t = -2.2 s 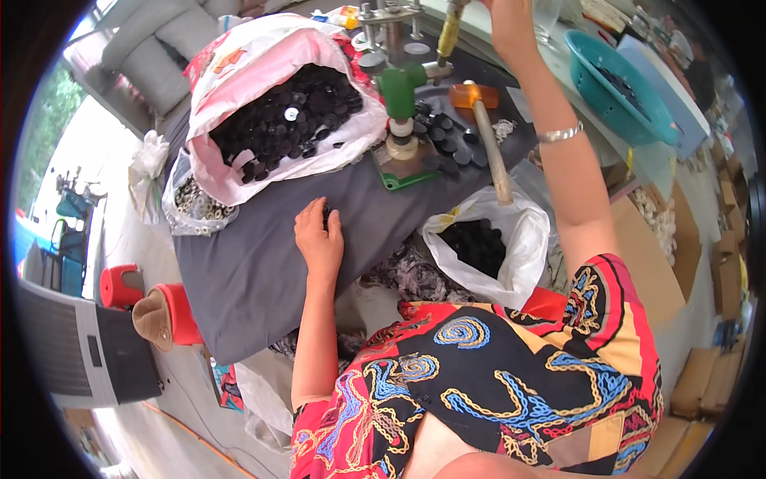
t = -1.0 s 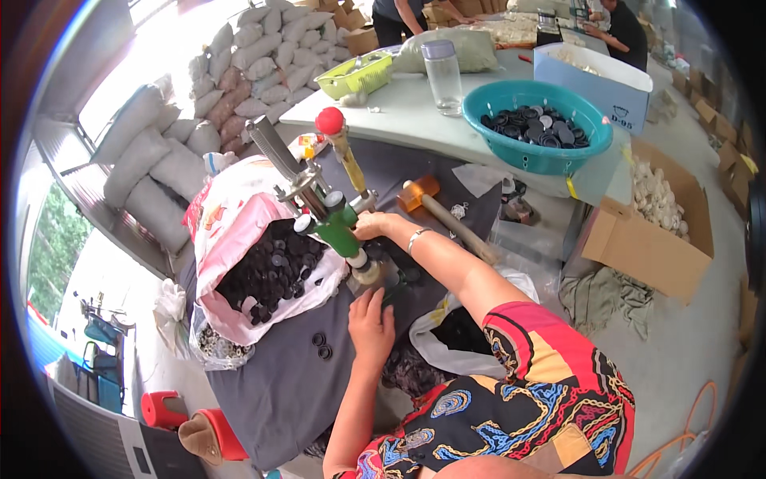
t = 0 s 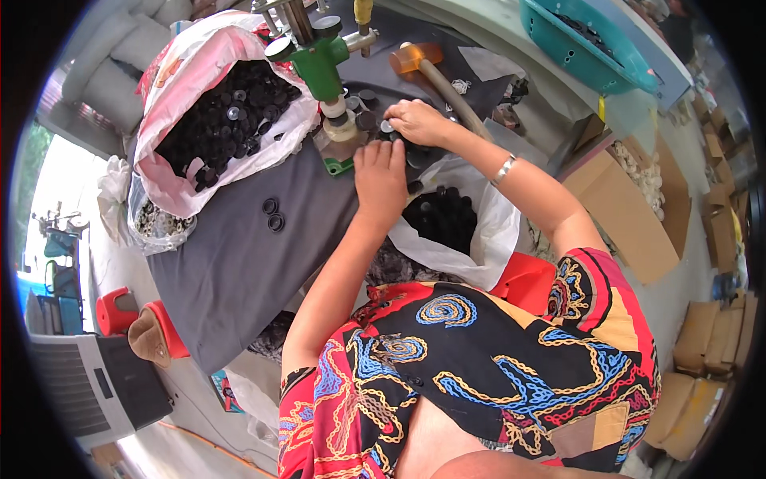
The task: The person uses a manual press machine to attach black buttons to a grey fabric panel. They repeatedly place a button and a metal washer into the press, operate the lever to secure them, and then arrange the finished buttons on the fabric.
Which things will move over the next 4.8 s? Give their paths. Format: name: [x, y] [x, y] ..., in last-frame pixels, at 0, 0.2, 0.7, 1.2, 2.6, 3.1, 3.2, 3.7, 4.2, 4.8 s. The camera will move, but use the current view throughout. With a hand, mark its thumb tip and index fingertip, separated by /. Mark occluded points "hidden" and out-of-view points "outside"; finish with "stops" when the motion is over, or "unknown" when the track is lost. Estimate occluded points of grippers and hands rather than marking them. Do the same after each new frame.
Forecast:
bunch of flat black discs: [405, 150] [425, 173] [442, 218] stops
small bunch of flat black discs: [363, 108] [363, 108] [359, 111] [355, 114] [351, 109] [368, 122] [366, 125] [415, 172] hidden hidden
left hand: [398, 163]/[399, 141] [438, 203]/[441, 181] [377, 218]/[381, 203] [367, 221]/[373, 207] [332, 119]/[339, 104] [342, 128]/[345, 114] [344, 134]/[348, 117] [413, 209]/[424, 184] [337, 217]/[342, 203] [285, 228]/[277, 207]
right hand: [391, 122]/[387, 120] [426, 151]/[420, 151] [333, 100]/[323, 92] [365, 97]/[353, 97] [343, 104]/[336, 100] [368, 100]/[362, 99] [372, 105]/[365, 104] [435, 176]/[432, 173] [415, 168]/[405, 152] [387, 147]/[389, 142]

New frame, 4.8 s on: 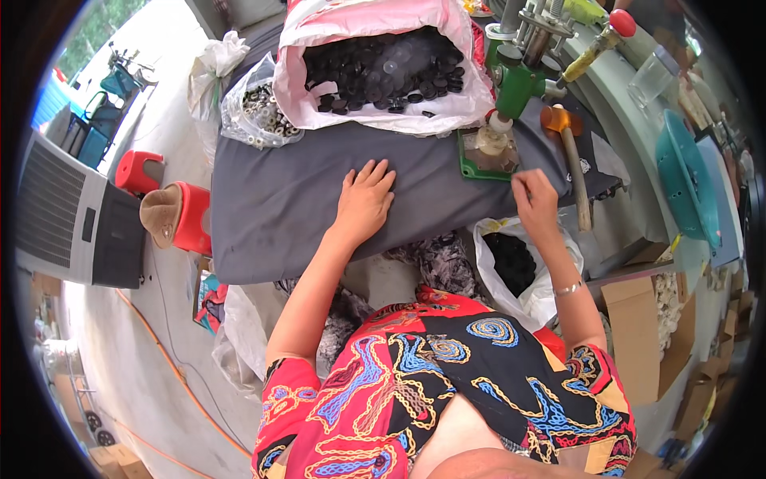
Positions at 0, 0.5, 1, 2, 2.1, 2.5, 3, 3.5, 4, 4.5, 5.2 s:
heap of black button shells: hidden hidden hidden hidden hidden [381, 85] [383, 91] [375, 107] [334, 163] [319, 173] [358, 180]
left hand: [388, 193]/[391, 171] [330, 95]/[336, 86] [338, 90]/[336, 88] [211, 271]/[209, 264] [218, 250]/[215, 234] [345, 86]/[336, 74] [374, 79]/[361, 72] [370, 89]/[364, 80] [321, 148]/[312, 133] [281, 166]/[284, 141] [328, 191]/[325, 162]
right hand: [517, 182]/[520, 179] [525, 154]/[526, 159] [525, 159]/[526, 163] [513, 156]/[513, 153] [481, 136]/[480, 131] [415, 65]/[433, 65] [379, 75]/[393, 67] [372, 81]/[374, 76] [326, 143]/[327, 132] [339, 174]/[334, 157] [379, 185]/[377, 150]

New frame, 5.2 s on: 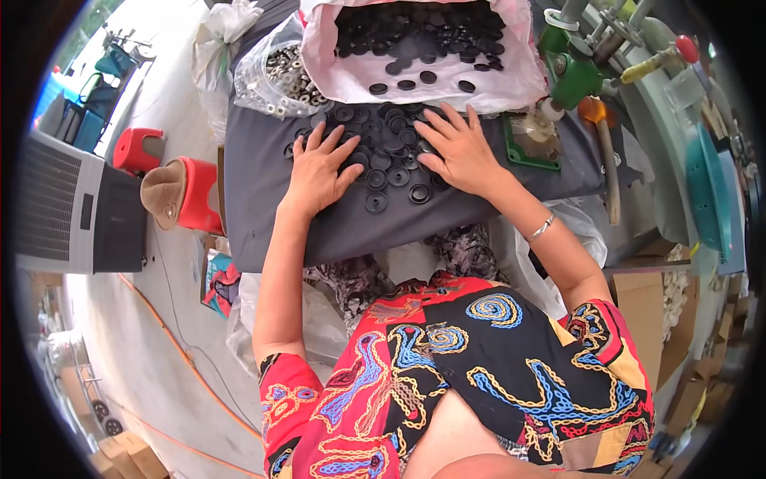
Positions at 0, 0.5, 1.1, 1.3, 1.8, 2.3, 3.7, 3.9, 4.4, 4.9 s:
pink and white woven sack: [421, 48] [421, 43] [422, 28] stops
clear plastic bag of metal washers: [278, 74] [278, 72] [270, 61] [275, 66] [276, 67] [272, 58] [270, 65] stops
left hand: [360, 166]/[356, 135] [305, 116]/[307, 99] [269, 61]/[265, 60] [275, 85]/[272, 85] [270, 94]/[267, 101] [254, 81]/[253, 83] [287, 153]/[291, 134] [288, 157]/[293, 142] [292, 150]/[290, 140] [277, 149]/[275, 136]
right hand: [418, 161]/[415, 125] [412, 107]/[407, 94] [419, 42]/[423, 44] [412, 55]/[414, 51] [303, 87]/[322, 79] [288, 77]/[302, 62] [324, 157]/[325, 149] [320, 157]/[327, 150] [333, 137]/[335, 131] [284, 116]/[283, 117]

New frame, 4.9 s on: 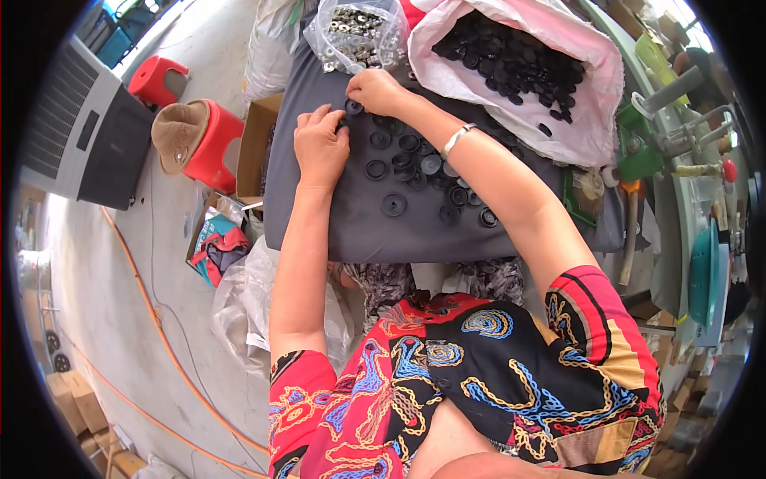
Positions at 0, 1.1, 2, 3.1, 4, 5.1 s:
clear plastic bag of metal washers: [357, 34] [357, 34] [357, 34] [357, 34] [357, 34] [341, 29]
black round button shell: [381, 139] [364, 142] [360, 151] stops
left hand: [339, 126]/[341, 112] [349, 138]/[360, 128] [335, 133]/[339, 126] [327, 125]/[331, 121] [326, 127]/[330, 120] [313, 38]/[306, 44]
right hand: [352, 94]/[348, 95] [394, 88]/[389, 85] [384, 98]/[374, 96] [397, 97]/[391, 92] [412, 67]/[412, 60] [381, 79]/[370, 61]

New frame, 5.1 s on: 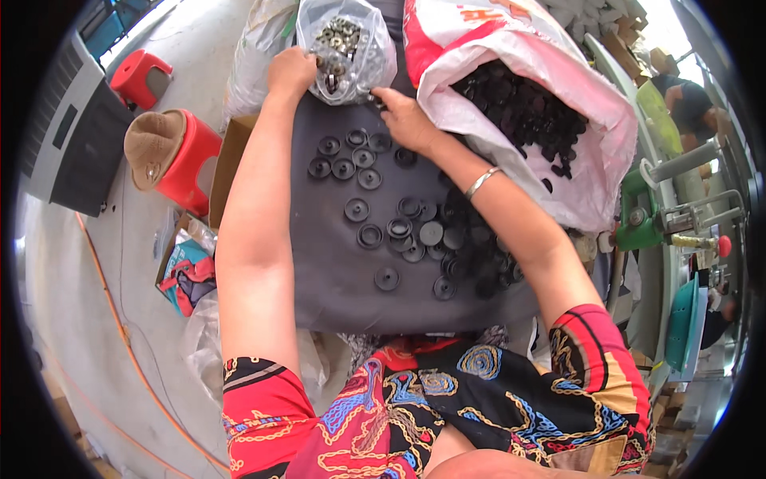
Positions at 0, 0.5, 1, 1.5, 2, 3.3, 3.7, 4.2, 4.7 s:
clear plastic bag of metal washers: [345, 50] [346, 73] stops
black round button shell: [387, 279] [387, 279] [387, 279] [387, 279] [338, 237] [328, 264] stops
black round button shell: [357, 210] [357, 210] [357, 204] [339, 202] [320, 200] stops
left hand: [312, 56]/[302, 61] [320, 141]/[320, 125] [370, 266]/[374, 225] [351, 214]/[352, 197] [354, 274]/[362, 235] [299, 230]/[283, 203] [322, 245]/[319, 220] [410, 251]/[417, 233] [399, 285]/[408, 261]
right hand: [382, 115]/[373, 92] [386, 115]/[379, 94] [409, 221]/[401, 197] [390, 196]/[383, 178] [394, 245]/[394, 224] [430, 198]/[429, 177] [409, 204]/[400, 198] [431, 218]/[424, 206] [420, 268]/[419, 258]

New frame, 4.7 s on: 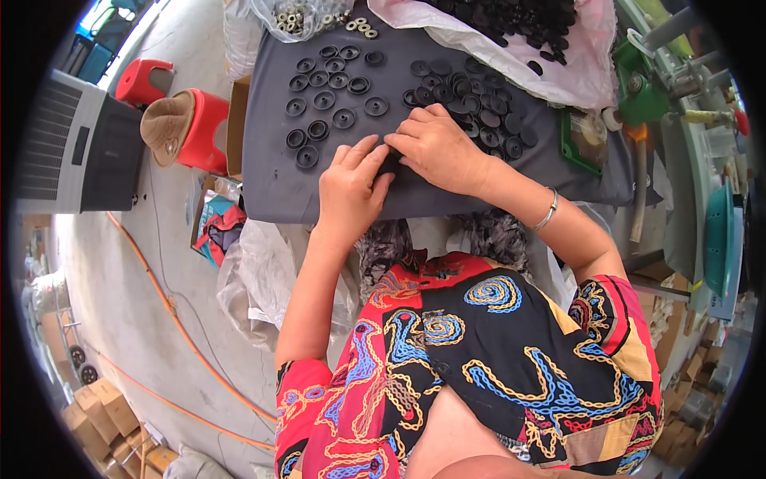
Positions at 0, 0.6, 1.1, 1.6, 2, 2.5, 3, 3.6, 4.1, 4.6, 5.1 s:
left hand: [385, 174]/[386, 147] [338, 146]/[329, 128] [270, 113]/[269, 115] [289, 113]/[288, 106] [363, 138]/[376, 120] [296, 141]/[294, 125] [316, 143]/[315, 126] [394, 176]/[393, 155] [423, 161]/[415, 133] [430, 167]/[429, 134] [407, 189]/[409, 159]
right hand: [404, 156]/[400, 145] [386, 180]/[379, 151] [345, 165]/[352, 154] [420, 105]/[421, 96] [390, 176]/[393, 154] [405, 111]/[406, 107] [425, 128]/[423, 121] [404, 106]/[400, 97] [448, 137]/[444, 127] [455, 164]/[448, 146] [460, 168]/[450, 148]

